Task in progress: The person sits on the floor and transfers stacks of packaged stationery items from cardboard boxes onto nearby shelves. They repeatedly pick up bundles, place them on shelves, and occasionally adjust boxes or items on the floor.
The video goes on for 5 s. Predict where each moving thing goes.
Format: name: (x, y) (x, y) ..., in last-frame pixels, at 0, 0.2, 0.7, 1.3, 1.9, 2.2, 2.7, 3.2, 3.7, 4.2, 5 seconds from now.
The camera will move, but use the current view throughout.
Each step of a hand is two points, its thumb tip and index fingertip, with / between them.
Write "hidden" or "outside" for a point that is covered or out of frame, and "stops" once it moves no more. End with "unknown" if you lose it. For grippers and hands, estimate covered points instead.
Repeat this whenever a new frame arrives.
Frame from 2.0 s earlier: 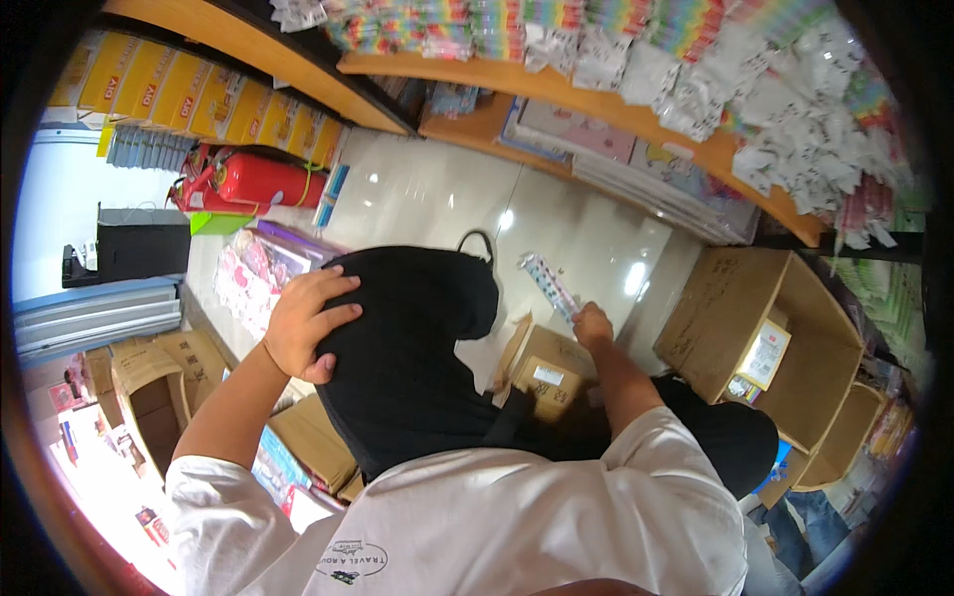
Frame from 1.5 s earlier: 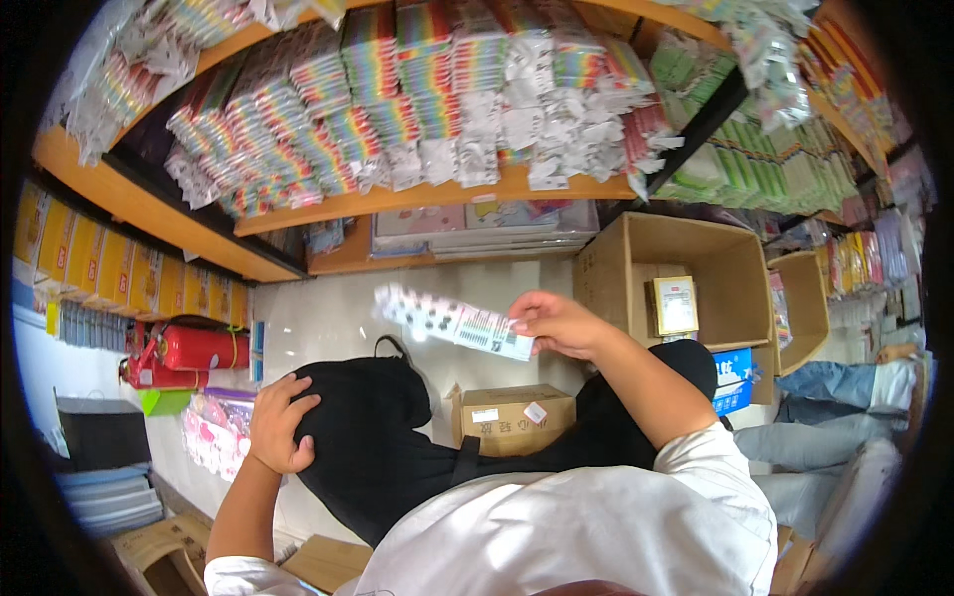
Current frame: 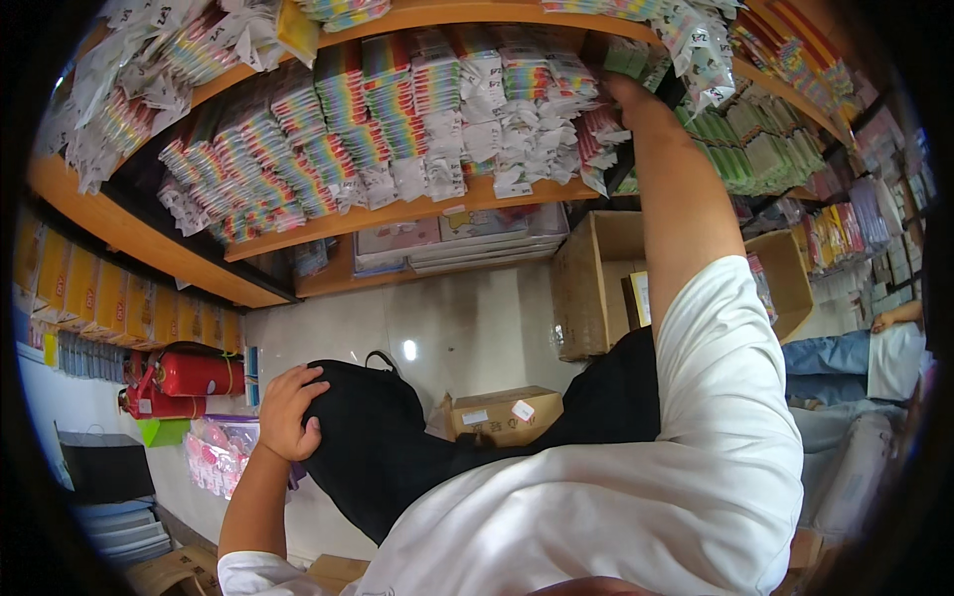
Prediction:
left hand: (322, 422)/(321, 391) (325, 414)/(325, 384) (325, 413)/(325, 385) (343, 393)/(343, 366) (360, 371)/(360, 346) (346, 365)/(355, 338) (344, 341)/(354, 319) (401, 298)/(397, 289) (402, 317)/(399, 307) (409, 330)/(408, 316) (426, 330)/(424, 321)
right hand: (587, 67)/(586, 73) (595, 86)/(591, 88) (583, 93)/(575, 103) (584, 86)/(574, 89) (649, 193)/(664, 162) (622, 204)/(646, 154) (642, 339)/(648, 312) (664, 383)/(688, 356) (669, 378)/(693, 351) (683, 377)/(700, 360) (696, 426)/(696, 448)

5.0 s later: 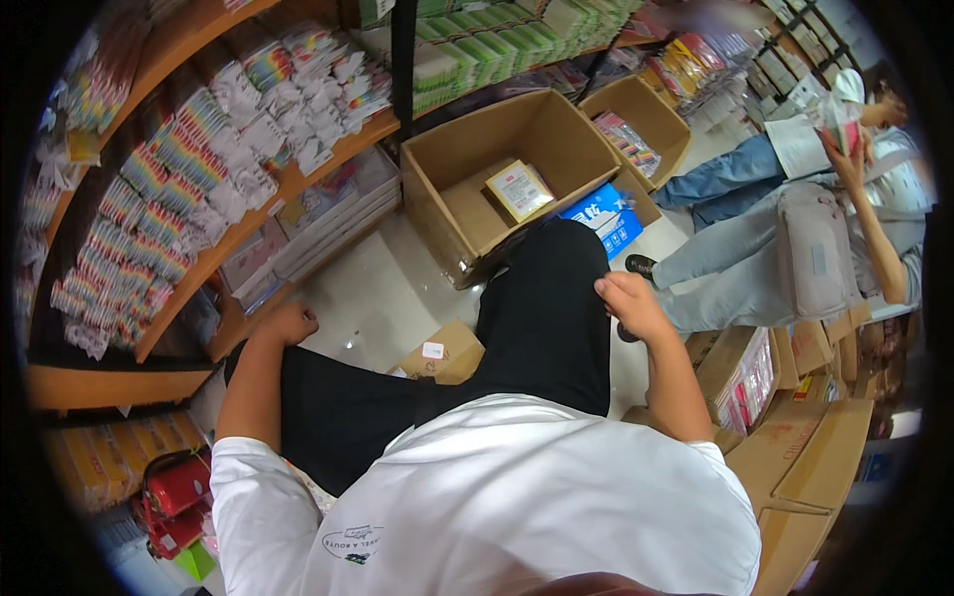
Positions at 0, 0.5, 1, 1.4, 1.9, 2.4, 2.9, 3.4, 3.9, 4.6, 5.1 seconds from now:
left hand: (312, 326)/(309, 320) (301, 338)/(297, 335) (296, 335)/(292, 333) (293, 332)/(290, 332) (285, 326)/(283, 325) (230, 387)/(226, 379) (217, 435)/(213, 429) (249, 403)/(246, 397) (432, 270)/(428, 266) (426, 287)/(416, 289) (423, 290)/(412, 293)
right hand: (597, 284)/(612, 305) (564, 328)/(581, 337) (548, 293)/(569, 310) (542, 287)/(565, 306) (538, 281)/(560, 301) (621, 187)/(634, 180) (622, 177)/(625, 164) (613, 195)/(611, 194) (612, 184)/(614, 188) (616, 214)/(610, 207) (616, 213)/(613, 202)

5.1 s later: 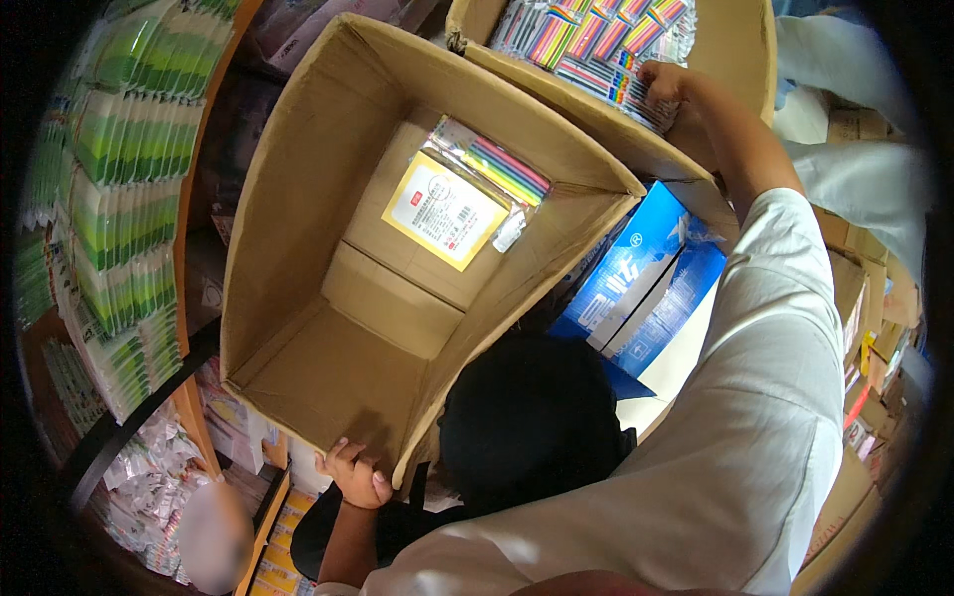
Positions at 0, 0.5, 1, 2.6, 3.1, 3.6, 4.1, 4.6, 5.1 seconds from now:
clear pack of rainbow-coloured pens: hidden hidden hidden (324, 595) (340, 548) (328, 511) (353, 508) (353, 513) (355, 530)
left hand: (382, 470)/(375, 461) (382, 470)/(375, 460) (383, 471)/(374, 460) outside (342, 570)/(315, 545) (315, 509)/(306, 483) (330, 507)/(322, 484) (333, 512)/(325, 492) (337, 524)/(345, 485)
right hand: (649, 106)/(638, 80) (613, 71)/(599, 43) (577, 70)/(558, 57) outside/(374, 584) (406, 558)/(374, 531) (378, 537)/(370, 513) (383, 529)/(378, 507) (385, 536)/(382, 513) (394, 549)/(395, 529)

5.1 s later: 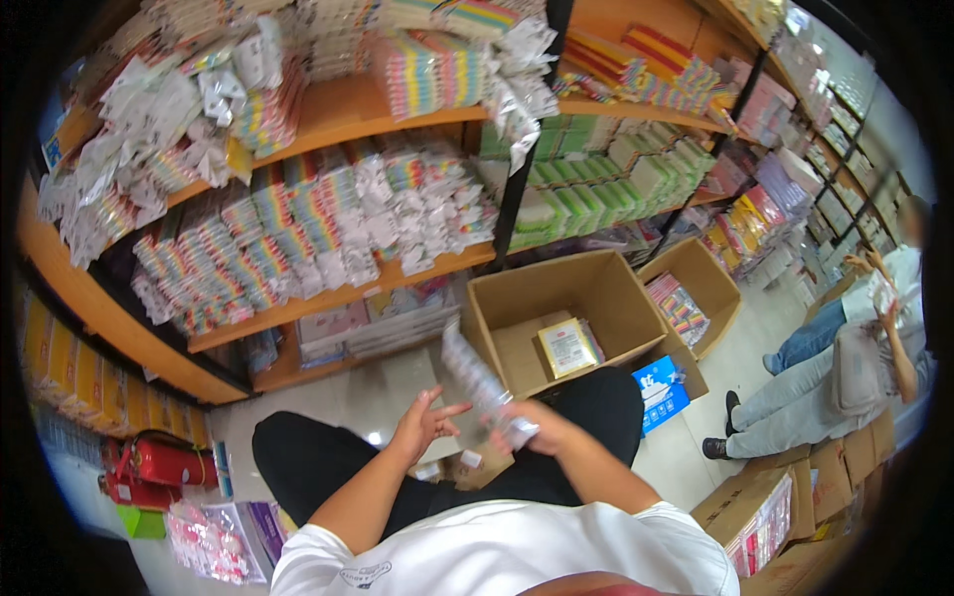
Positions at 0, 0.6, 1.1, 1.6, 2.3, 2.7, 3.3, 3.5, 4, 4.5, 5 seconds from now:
dark brown plastic stool: hidden hidden hidden hidden outside outside outside outside (510, 547) (486, 585) outside
left hand: (425, 395)/(444, 391) (464, 418)/(461, 404) (332, 480)/(328, 453) (305, 514)/(310, 483) outside outside outside (414, 593)/(429, 582) (442, 530)/(454, 523) (450, 554)/(457, 545) outside
right hand: (506, 405)/(489, 416) (595, 354)/(612, 331) (574, 407)/(565, 393) (583, 381)/(572, 383) (180, 339)/(185, 343) (175, 417)/(180, 416) (173, 412)/(181, 410) (164, 414)/(170, 412) (143, 450)/(143, 443) (147, 481)/(152, 477) (128, 466)/(134, 461)

